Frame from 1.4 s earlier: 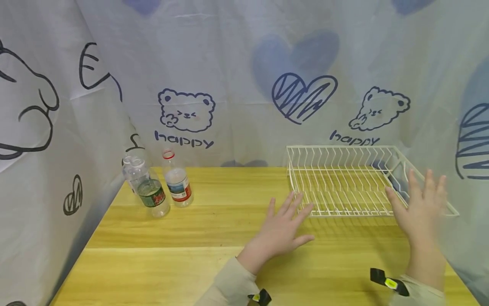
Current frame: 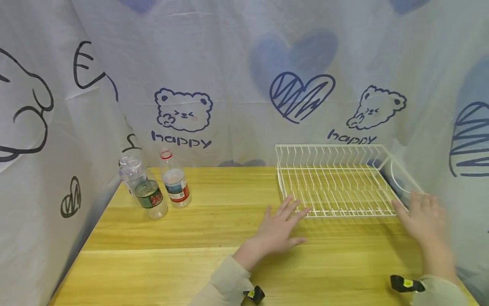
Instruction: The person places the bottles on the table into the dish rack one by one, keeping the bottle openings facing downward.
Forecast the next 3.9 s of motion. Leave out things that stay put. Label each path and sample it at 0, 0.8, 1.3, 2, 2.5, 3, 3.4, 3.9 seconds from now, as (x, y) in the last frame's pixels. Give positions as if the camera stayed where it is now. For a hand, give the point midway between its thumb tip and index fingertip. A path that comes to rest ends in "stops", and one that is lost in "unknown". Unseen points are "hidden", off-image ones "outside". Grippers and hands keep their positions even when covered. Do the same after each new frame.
white wire dish rack: (342, 183) (317, 183) (298, 183) (277, 183) (266, 181) stops
left hand: (304, 219) (270, 219) (249, 217) (228, 215) (216, 213) (214, 212) (214, 213) (201, 201)
right hand: (395, 193) (369, 195) (349, 196) (328, 196) (316, 195) unknown

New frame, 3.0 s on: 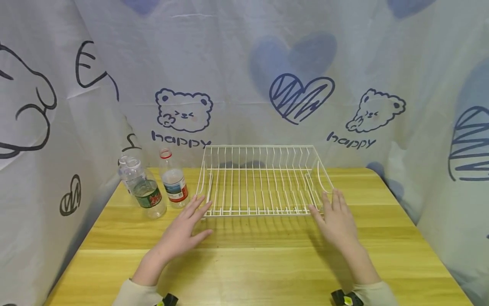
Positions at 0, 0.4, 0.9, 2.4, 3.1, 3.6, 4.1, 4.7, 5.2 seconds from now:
clear bottle with green label: (146, 190) (146, 190) (146, 190) (146, 190) (148, 190) (149, 194) (155, 193) (177, 184) (206, 180)
left hand: (212, 213) (212, 213) (200, 201) (140, 178) (147, 178) (149, 184) (155, 185) (182, 178) (214, 177)

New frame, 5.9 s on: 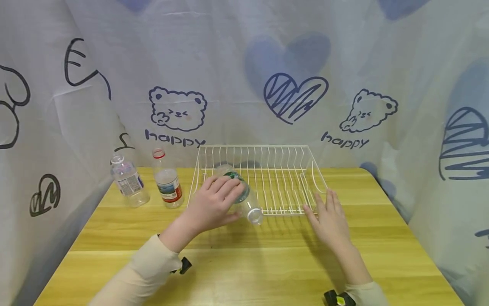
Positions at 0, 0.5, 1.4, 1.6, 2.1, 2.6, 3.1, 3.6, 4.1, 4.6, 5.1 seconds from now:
clear bottle with green label: (238, 192) (250, 200) (263, 205) (265, 203) (265, 201) (266, 199) (268, 199) (262, 205) (256, 209) (253, 206) (247, 207)
left hand: (242, 197) (249, 205) (257, 212) (258, 210) (261, 211) (257, 212) (244, 200) (241, 185) (247, 180) (250, 179) (243, 179)

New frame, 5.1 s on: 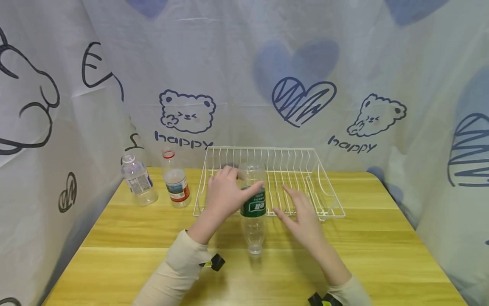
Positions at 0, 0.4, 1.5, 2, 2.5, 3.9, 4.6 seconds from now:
clear bottle with green label: (254, 208) (251, 205) (267, 176) (282, 157) (292, 149) (297, 158) (296, 157)
left hand: (251, 181) (247, 178) (264, 151) (281, 135) (288, 128) (292, 136) (291, 136)
right hand: (276, 195) (301, 191) (319, 192) unknown

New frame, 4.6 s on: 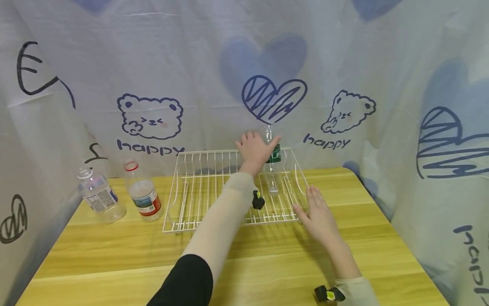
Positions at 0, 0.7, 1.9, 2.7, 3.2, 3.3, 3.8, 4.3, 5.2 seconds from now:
left hand: (266, 137) (266, 137) (265, 144) (266, 148) (267, 151) (267, 151) (260, 146) (249, 154) (197, 186)

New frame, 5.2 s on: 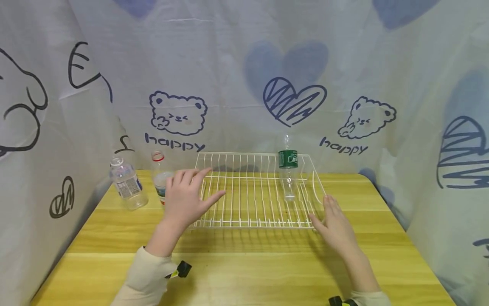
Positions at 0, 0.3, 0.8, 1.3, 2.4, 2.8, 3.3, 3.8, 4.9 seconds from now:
clear bottle with red label: (164, 182) (164, 182) (164, 182) (166, 182) (168, 180) (168, 172) (176, 169) (199, 174) (235, 199)
left hand: (218, 180) (196, 175) (169, 173) (163, 175) (169, 179) (170, 173) (180, 170) (200, 175) (233, 196)

